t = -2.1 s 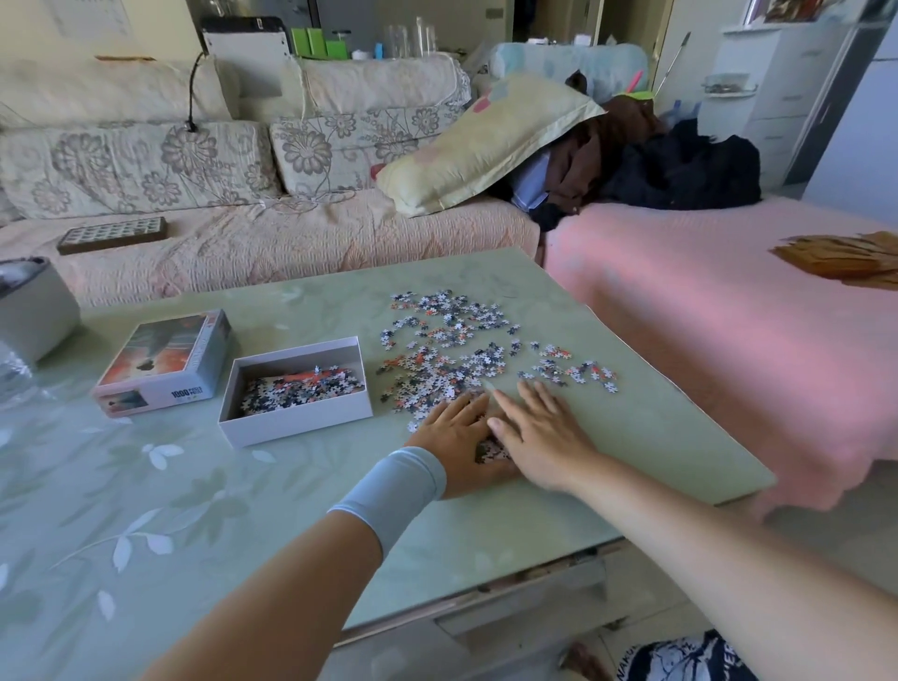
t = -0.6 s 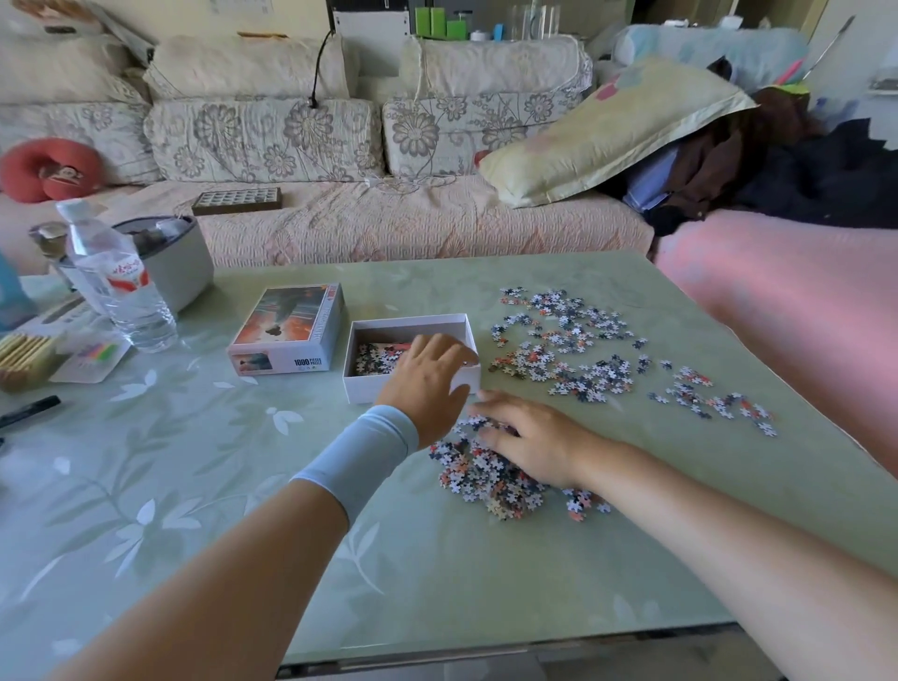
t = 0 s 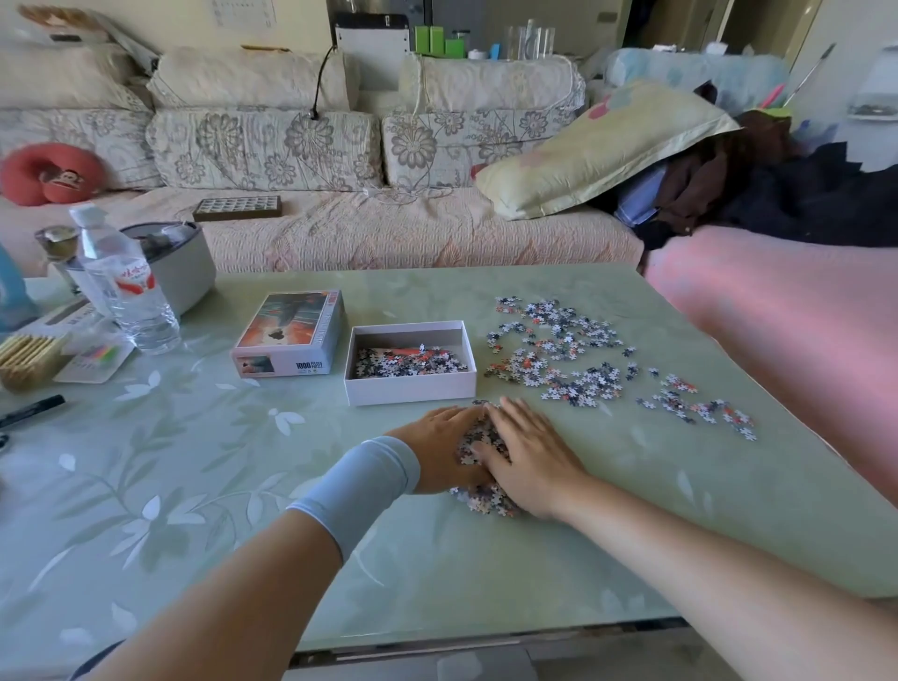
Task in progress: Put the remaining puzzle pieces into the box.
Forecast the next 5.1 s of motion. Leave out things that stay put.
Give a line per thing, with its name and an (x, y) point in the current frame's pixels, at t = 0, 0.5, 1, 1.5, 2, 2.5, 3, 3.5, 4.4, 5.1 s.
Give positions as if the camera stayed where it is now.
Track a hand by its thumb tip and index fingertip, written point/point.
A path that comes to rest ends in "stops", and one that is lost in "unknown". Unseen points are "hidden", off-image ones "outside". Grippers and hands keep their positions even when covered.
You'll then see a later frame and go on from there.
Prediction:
pile of jigsaw pieces: (485, 465) (454, 475) (455, 471) (455, 471) (456, 477) (448, 473) (448, 473) (454, 479) (448, 483) (452, 486)
left hand: (493, 472)/(488, 403) (445, 441)/(442, 392) (418, 396)/(417, 353) (431, 416)/(440, 388) (435, 453)/(443, 436) (410, 379)/(413, 371) (426, 375)/(430, 384) (430, 462)/(441, 424) (412, 455)/(418, 438) (407, 373)/(426, 356)
right hand: (475, 440)/(489, 398) (438, 435)/(428, 418) (471, 385)/(446, 358) (480, 394)/(462, 383) (458, 464)/(448, 450) (445, 385)/(439, 382) (449, 372)/(428, 377) (471, 430)/(431, 439) (435, 453)/(431, 444) (431, 359)/(427, 367)

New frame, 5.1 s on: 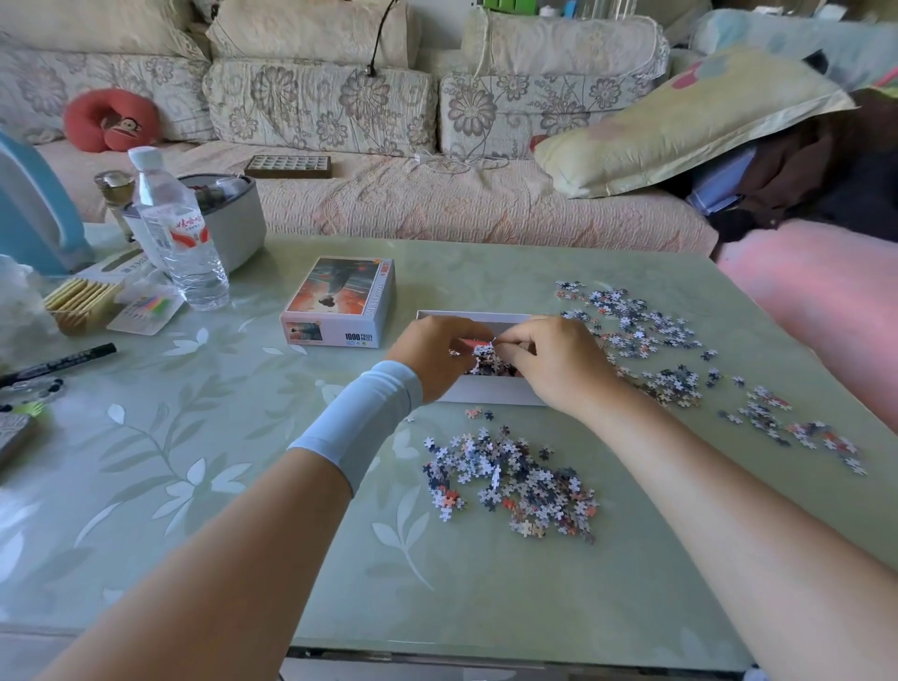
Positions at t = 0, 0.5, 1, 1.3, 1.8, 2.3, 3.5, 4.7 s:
left hand: (468, 357)/(490, 340) (431, 442)/(441, 416) (478, 498)/(480, 422) (482, 467)/(487, 437) (469, 420)/(481, 409) (462, 373)/(467, 354) (455, 382)/(465, 357) (492, 468)/(498, 446)
right hand: (498, 345)/(491, 353) (512, 427)/(454, 425) (500, 510)/(505, 420) (499, 478)/(494, 446) (500, 422)/(493, 415) (499, 356)/(490, 350) (519, 381)/(508, 376) (521, 473)/(506, 449)

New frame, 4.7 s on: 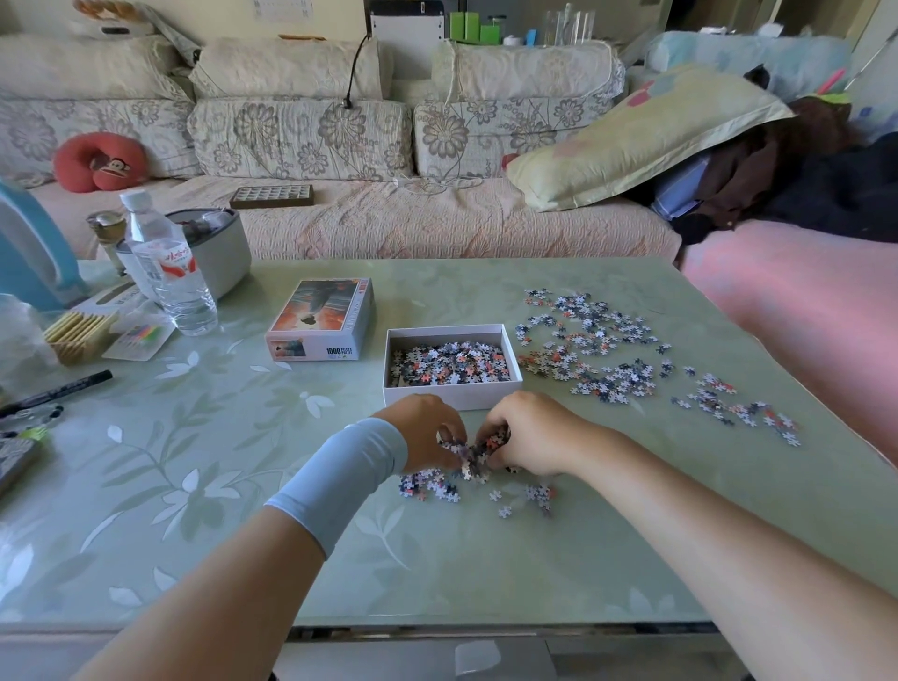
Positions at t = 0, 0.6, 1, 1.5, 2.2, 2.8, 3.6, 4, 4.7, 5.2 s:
pile of jigsaw pieces: (473, 462) (460, 467) (460, 467) (460, 467) (489, 466) (462, 457) (445, 462) (445, 462) (486, 464) (440, 477)
left hand: (461, 460)/(467, 440) (444, 376)/(448, 365) (429, 366)/(440, 347) (450, 461)/(454, 414) (502, 485)/(501, 437) (461, 478)/(462, 432) (431, 361)/(438, 349) (426, 368)/(444, 348) (524, 497)/(507, 443) (468, 462)/(468, 422)
right hand: (487, 462)/(474, 443) (472, 391)/(468, 377) (464, 369)/(454, 349) (503, 426)/(475, 424) (517, 485)/(510, 450) (465, 482)/(471, 420) (466, 364)/(458, 361) (466, 357)/(452, 352) (546, 488)/(543, 483) (480, 452)/(475, 441)

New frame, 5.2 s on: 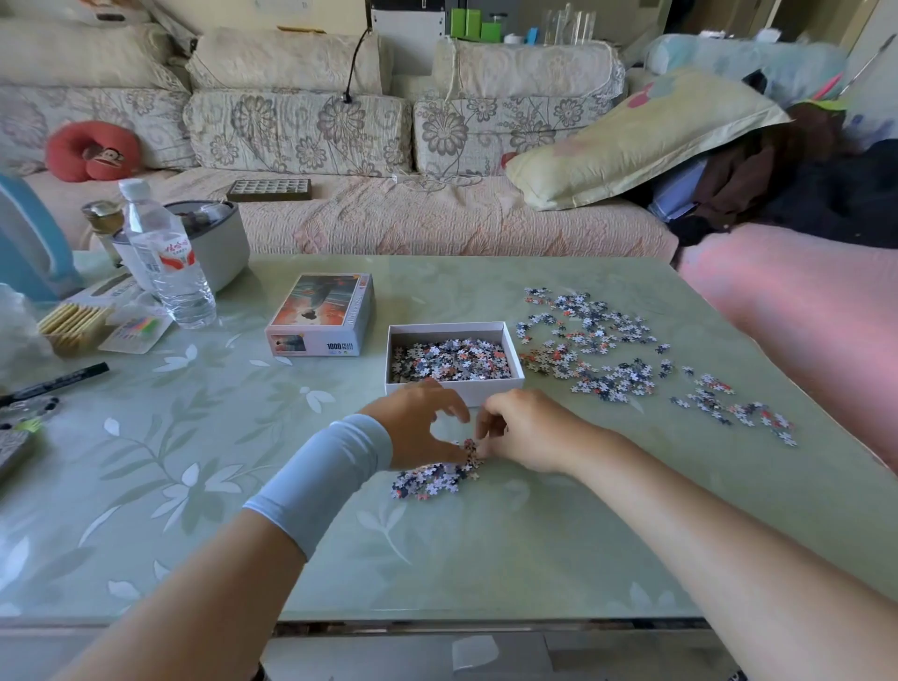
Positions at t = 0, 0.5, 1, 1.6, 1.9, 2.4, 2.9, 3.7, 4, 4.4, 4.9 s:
pile of jigsaw pieces: (442, 473) (445, 455) (454, 384) (443, 452) (443, 452) (437, 459) (432, 456) (435, 442) (443, 434) (444, 349) (433, 452)
left hand: (471, 458)/(471, 419) (448, 463)/(450, 438) (441, 396)/(449, 386) (434, 377)/(445, 372) (451, 450)/(460, 408) (426, 494)/(431, 435) (416, 505)/(419, 426) (439, 449)/(444, 429) (430, 431)/(442, 426) (425, 357)/(437, 342) (430, 431)/(438, 405)
right hand: (482, 449)/(477, 437) (460, 462)/(451, 446) (467, 391)/(462, 388) (464, 373)/(447, 374) (496, 427)/(479, 437) (467, 451)/(457, 447) (420, 502)/(429, 418) (455, 450)/(444, 441) (453, 438)/(443, 429) (458, 348)/(455, 337) (462, 422)/(446, 416)

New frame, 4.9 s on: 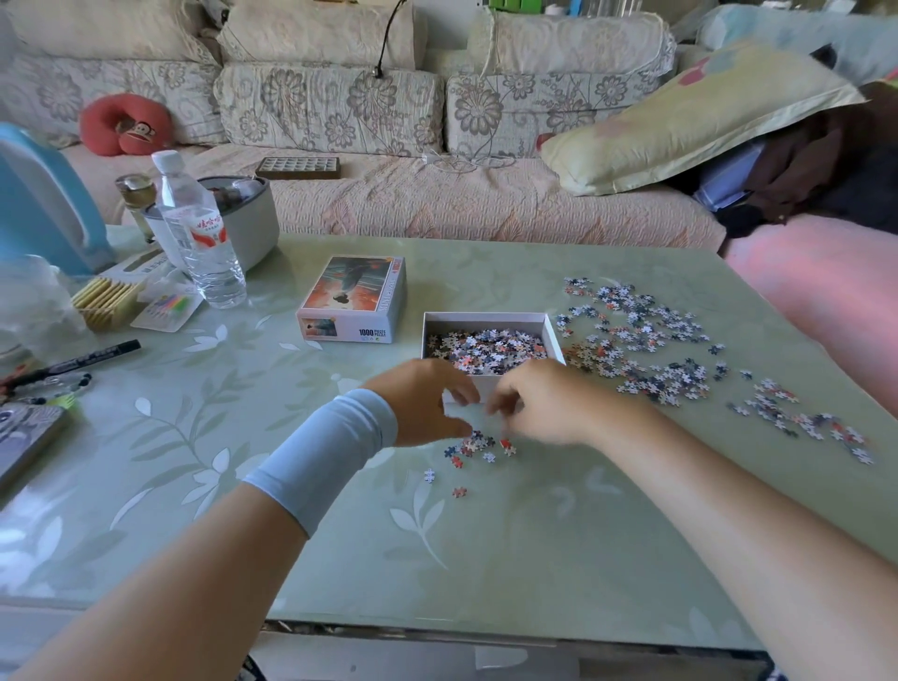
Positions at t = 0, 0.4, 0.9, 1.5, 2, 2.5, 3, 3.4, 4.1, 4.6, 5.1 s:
pile of jigsaw pieces: (473, 451) (475, 450) (475, 449) (471, 445) (469, 444) (480, 381) (487, 354) (475, 448) (465, 448) (467, 456) hidden
left hand: (471, 428)/(479, 401) (468, 465)/(478, 430) (469, 470)/(466, 429) (464, 455)/(462, 431) (472, 456)/(472, 437) (478, 395)/(479, 384) (475, 369)/(483, 353) (471, 475)/(471, 440) (464, 449)/(469, 439) (464, 441)/(467, 432) (456, 457)/(457, 449)
right hand: (504, 420)/(486, 412) (497, 437)/(484, 414) (492, 444)/(467, 419) (496, 432)/(474, 417) (473, 451)/(470, 443) (485, 389)/(484, 385) (506, 348)/(485, 346) (485, 456)/(473, 432) (479, 450)/(474, 446) (509, 348)/(500, 343) (465, 463)/(461, 449)

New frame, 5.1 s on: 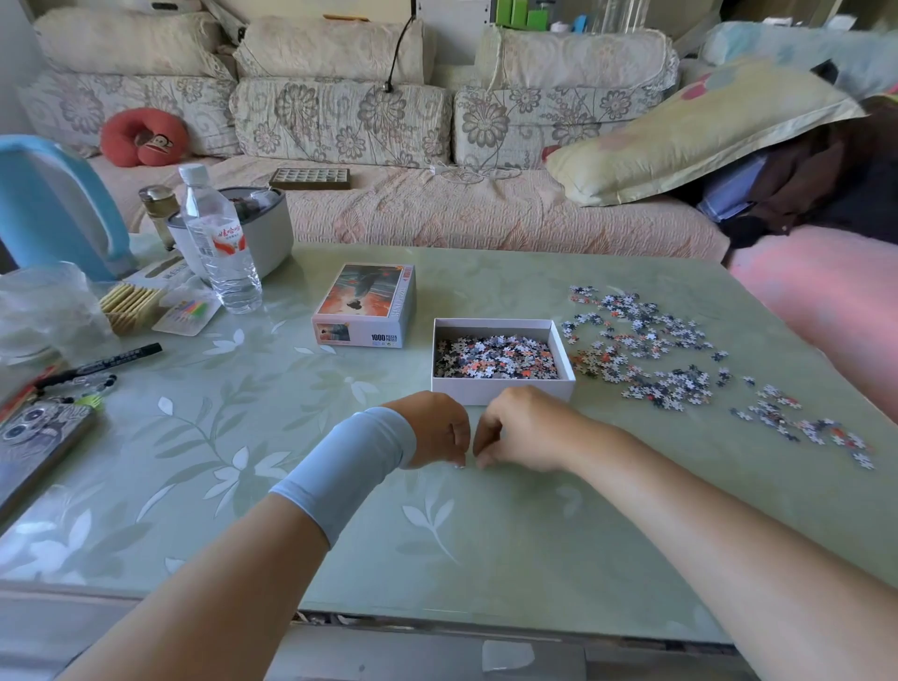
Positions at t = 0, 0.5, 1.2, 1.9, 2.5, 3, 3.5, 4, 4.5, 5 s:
open white puzzle box: (501, 361) (501, 361) (502, 363) (467, 358) stops
scattered jigsaw pieces: (641, 347) (641, 347) (641, 347) (641, 347) (628, 354) (617, 364) (628, 416) (654, 438) (625, 434) (629, 435)
left hand: (466, 457)/(466, 449) (438, 394)/(444, 389) (504, 367)/(501, 343) (573, 349)/(570, 309) (619, 304)/(590, 277) (611, 312)/(605, 289) (633, 382)/(615, 345) (660, 399)/(612, 357) (650, 328)/(627, 299) (666, 360)/(662, 344)
right hand: (475, 463)/(471, 450) (458, 465)/(450, 450) (525, 346)/(521, 329) (589, 352)/(603, 329) (653, 314)/(673, 294) (626, 311)/(618, 287) (641, 379)/(623, 348) (706, 374)/(715, 350) (681, 353)/(693, 324) (671, 375)/(664, 345)

